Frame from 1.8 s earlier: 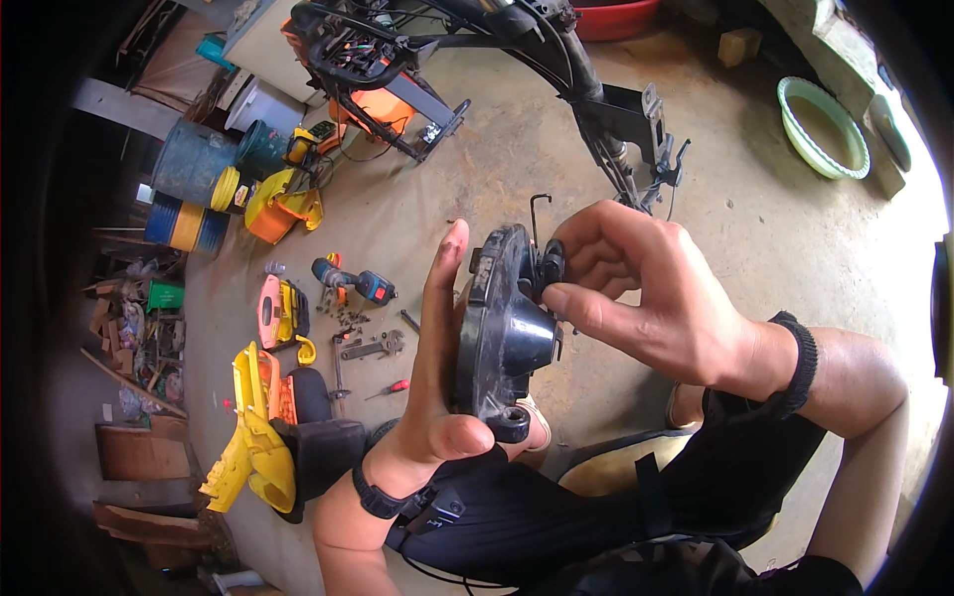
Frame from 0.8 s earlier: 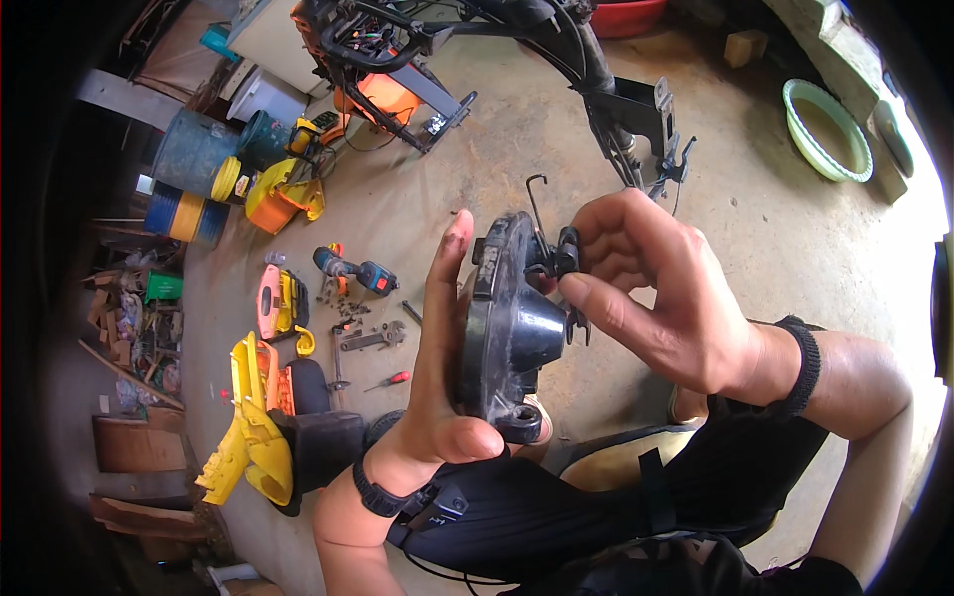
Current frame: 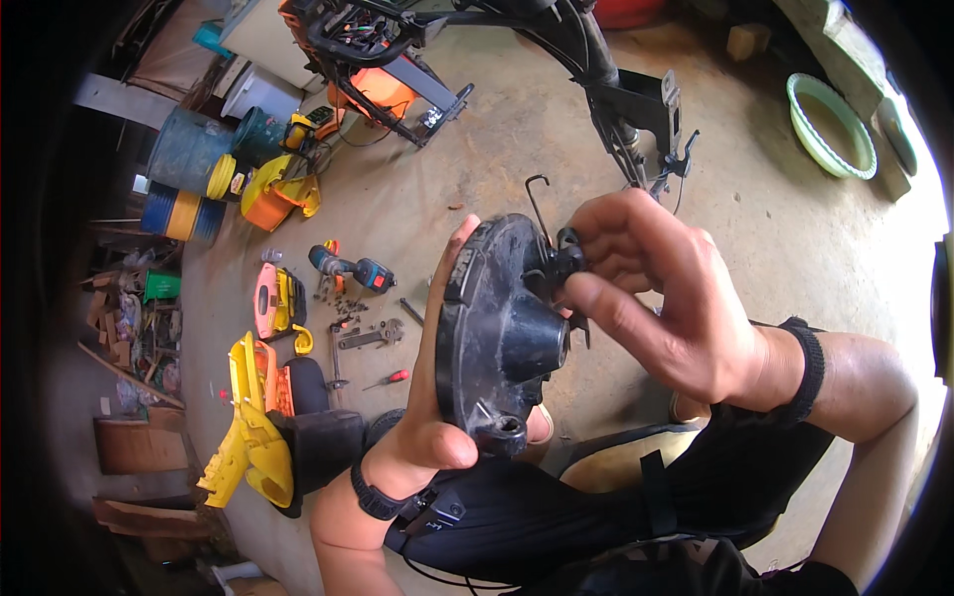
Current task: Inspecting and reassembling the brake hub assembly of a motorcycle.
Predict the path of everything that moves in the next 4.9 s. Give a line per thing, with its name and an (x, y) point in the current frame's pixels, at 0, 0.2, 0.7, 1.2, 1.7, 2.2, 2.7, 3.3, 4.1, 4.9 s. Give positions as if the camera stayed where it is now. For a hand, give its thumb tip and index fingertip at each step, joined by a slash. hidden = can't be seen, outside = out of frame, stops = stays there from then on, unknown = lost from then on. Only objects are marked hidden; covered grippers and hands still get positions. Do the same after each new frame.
black round brake backing plate: (499, 328) (489, 322) (485, 337) (514, 365) (508, 358) (504, 342) (496, 337) (489, 328) (477, 315) (481, 318)
hooked coil return spring: (552, 259) (546, 259) (548, 263) (553, 286) (553, 277) (554, 270) (549, 266) (548, 263) (545, 257) (541, 258)
splined steel brake cam shaft: hidden hidden hidden (486, 282) (485, 270) (494, 256) (490, 252) (486, 246) hidden hidden
left hand: (465, 444)/(468, 241) (448, 433)/(488, 256) (460, 442)/(464, 237) (495, 491)/(483, 251) (520, 491)/(485, 251) (534, 481)/(476, 242) (534, 468)/(462, 235) (467, 450)/(453, 245) (392, 407)/(480, 245) (415, 423)/(469, 232)
right hand: (580, 292)/(578, 238) (575, 287)/(574, 235) (581, 304)/(568, 237) (588, 309)/(586, 255) (591, 305)/(586, 249) (584, 298)/(583, 240) (579, 298)/(580, 240) (583, 299)/(577, 239) (580, 286)/(573, 236) (563, 305)/(561, 148)

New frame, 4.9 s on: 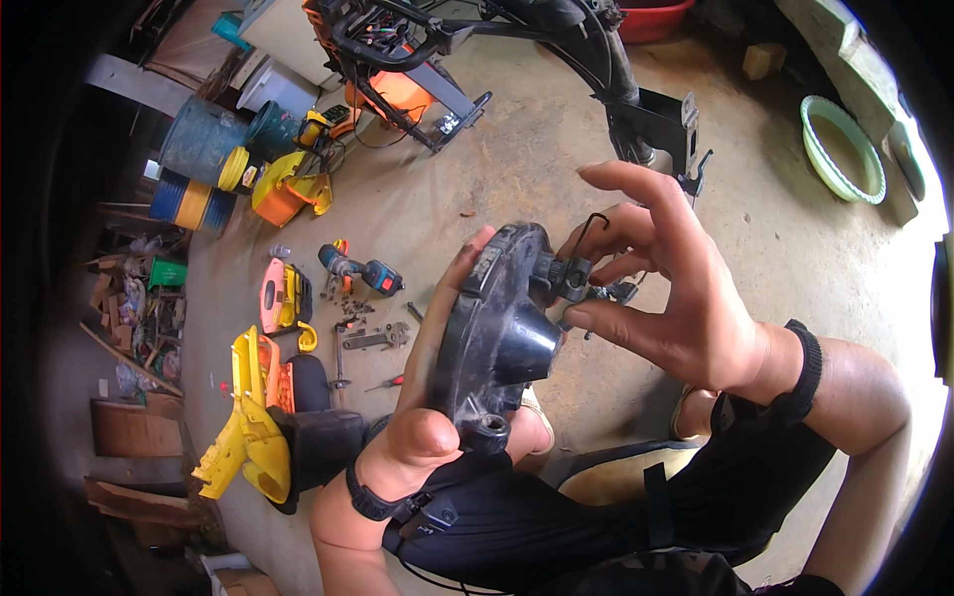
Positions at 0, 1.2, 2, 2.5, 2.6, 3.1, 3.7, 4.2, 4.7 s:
black round brake backing plate: (499, 332) (554, 356) (621, 337) (644, 329) (657, 323) (668, 311) (601, 340) (581, 348) (545, 354)
black forked brake lever arm: (581, 283) hidden hidden hidden hidden hidden (663, 270) (649, 280) (610, 298)
hooked coil return spring: (559, 276) hidden hidden hidden hidden hidden hidden hidden (589, 295)
splined steel brake cam shaft: hidden (539, 272) (603, 230) (624, 212) (635, 203) (648, 197) (584, 264) (561, 272) (518, 280)
left hand: (439, 435)/(488, 245) (551, 542)/(476, 216) (464, 302)/(499, 256) (478, 302)/(505, 266) (484, 303)/(508, 267) (532, 336)/(519, 317) (535, 509)/(489, 214) (562, 528)/(523, 227) (542, 495)/(481, 232)
right hand: (578, 322)/(585, 168) (610, 348)/(592, 244) (687, 278)/(641, 218) (706, 266)/(658, 199) (714, 263)/(660, 194) (708, 254)/(665, 194) (639, 298)/(647, 249) (616, 321)/(633, 253) (593, 355)/(609, 228)

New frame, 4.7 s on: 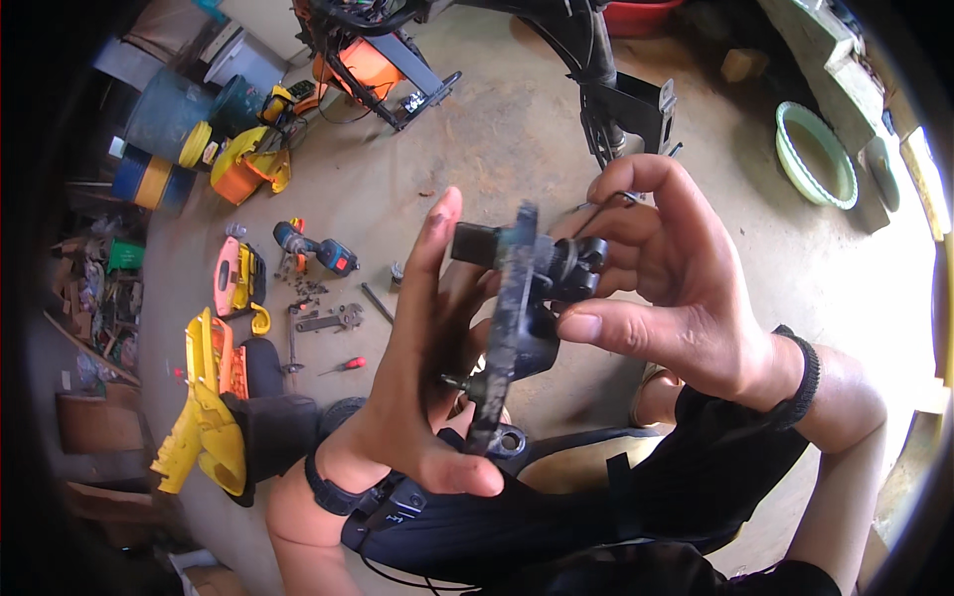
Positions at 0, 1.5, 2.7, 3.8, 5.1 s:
black round brake backing plate: (514, 328) (519, 363) (437, 315) (470, 339) (500, 313)
black forked brake lever arm: (586, 270) (589, 319) (533, 316) (568, 283) (564, 270)
hooked coil return spring: (563, 265) (560, 307) (532, 240) (550, 275) (547, 257)
splined steel brake cam shaft: (486, 246) (466, 313) (514, 272) (450, 247) (489, 239)
left hand: (518, 486)/(445, 199) (554, 561)/(368, 176) (495, 383)/(516, 259) (475, 388)/(474, 266) (448, 371)/(485, 248)
right hand: (568, 329)/(585, 197) (561, 365)/(604, 280) (601, 267)/(585, 175) (572, 353)/(576, 187) (563, 288)/(561, 243)

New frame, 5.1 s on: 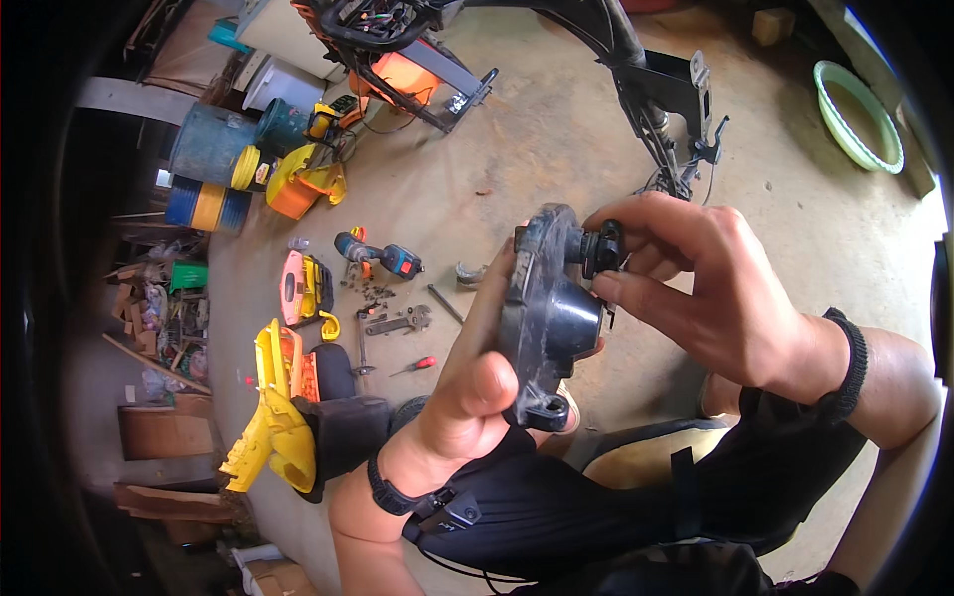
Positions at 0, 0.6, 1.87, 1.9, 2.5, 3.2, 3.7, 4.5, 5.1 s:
black round brake backing plate: (546, 313) (580, 273) (611, 247) (610, 248) (567, 247) (557, 298) (542, 323) (482, 365) (495, 347)
black forked brake lever arm: (608, 265) (617, 297) (640, 308) (640, 309) (653, 330) (649, 376) (609, 366) (590, 422) (593, 384)
hooked coil return spring: (590, 253) hidden hidden hidden hidden hidden (595, 354) (562, 435) (565, 402)
splined steel brake cam shaft: (529, 240) (560, 222) hidden hidden hidden hidden (518, 375) (484, 469) (486, 437)
left hand: (480, 377)/(533, 246) (441, 263)/(534, 254) (426, 289)/(388, 199) (435, 286)/(396, 201) (597, 417)/(468, 186) (597, 434)/(488, 180) (586, 455)/(474, 192) (563, 487)/(391, 209) (567, 479)/(400, 207)
right hand: (608, 284)/(604, 237) (607, 234)/(621, 253) (615, 252)/(628, 290) (616, 253)/(629, 293) (642, 228)/(593, 295) (620, 318)/(596, 355) (610, 402)/(587, 340) (592, 462)/(582, 379) (595, 448)/(586, 337)

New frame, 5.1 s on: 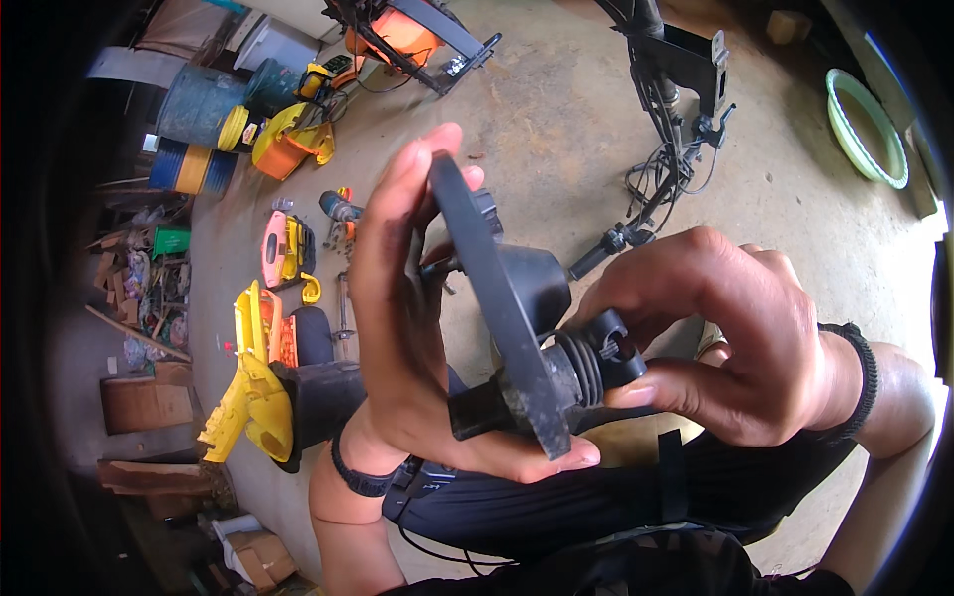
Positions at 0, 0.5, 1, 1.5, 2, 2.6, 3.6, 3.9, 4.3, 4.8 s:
black round brake backing plate: (504, 301) (515, 280) (463, 263) (439, 262) (463, 241) (446, 225) (482, 204) (501, 195) (511, 249) (561, 287)
black forked brake lever arm: (614, 349) (610, 307) (610, 274) (605, 273) (654, 243) (670, 243) hidden hidden hidden hidden
hooked coil return spring: (581, 368) (585, 327) (579, 277) (571, 228) (583, 217) hidden hidden hidden hidden hidden
splined steel brake cam shaft: (489, 407) (489, 360) (522, 264) (437, 225) (428, 181) hidden (461, 190) (524, 214) (484, 261) (531, 296)
left hand: (570, 456)/(405, 133) (573, 457)/(425, 128) (573, 380)/(427, 137) (381, 417)/(458, 130) (312, 247)/(500, 145) (278, 214)/(465, 136) (517, 239)/(475, 155) (584, 294)/(429, 119) (472, 477)/(503, 134) (567, 497)/(545, 153)
right hand: (611, 422)/(609, 295) (614, 376)/(606, 258) (635, 279)/(617, 189) (640, 223)/(587, 191) (648, 167)/(601, 195) (654, 164)/(614, 191) (626, 323)/(617, 316) (606, 300)/(595, 293) (611, 259)/(610, 248) (613, 322)/(626, 299)

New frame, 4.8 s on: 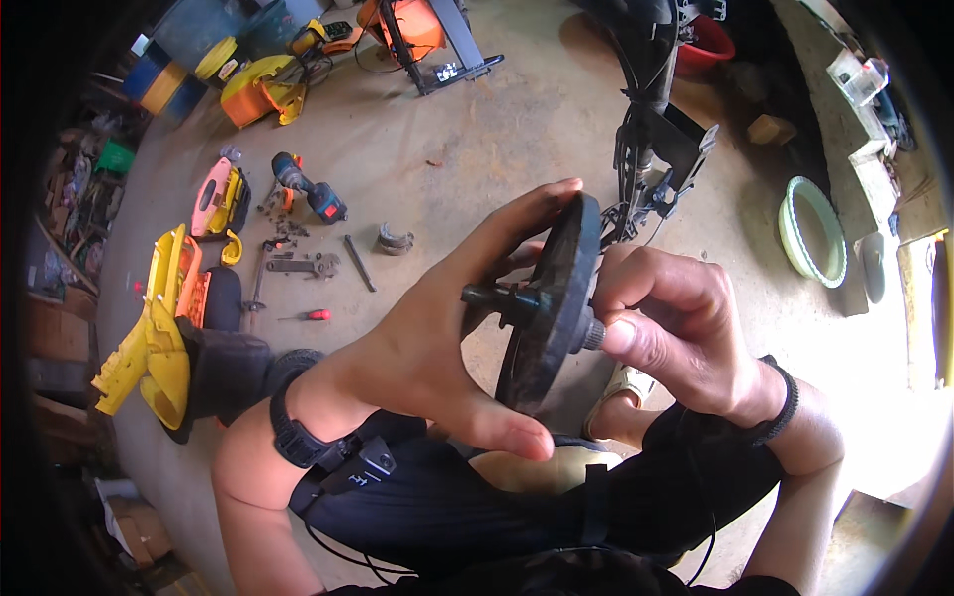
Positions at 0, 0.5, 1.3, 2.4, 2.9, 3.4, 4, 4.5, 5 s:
black round brake backing plate: (552, 301) (553, 292) (545, 266) (545, 272) (543, 285) (542, 302) (537, 299) (507, 261) (505, 295)
splined steel brake cam shaft: (514, 304) (525, 290) (559, 290) (549, 322) (550, 336) (547, 342) (619, 272) (643, 211) (623, 232)
left hand: (533, 496)/(554, 181) (561, 438)/(549, 172) (550, 353)/(529, 175) (519, 344)/(565, 214) (529, 357)/(568, 224) (542, 371)/(558, 234) (520, 364)/(545, 220) (556, 380)/(482, 169) (398, 330)/(554, 232)
right hand: (592, 340)/(596, 324) (586, 318)/(599, 296) (632, 282)/(637, 249) (585, 356)/(559, 303) (580, 363)/(558, 326) (576, 370)/(554, 332) (639, 303)/(644, 250) (654, 232)/(661, 198) (633, 245)/(647, 219)

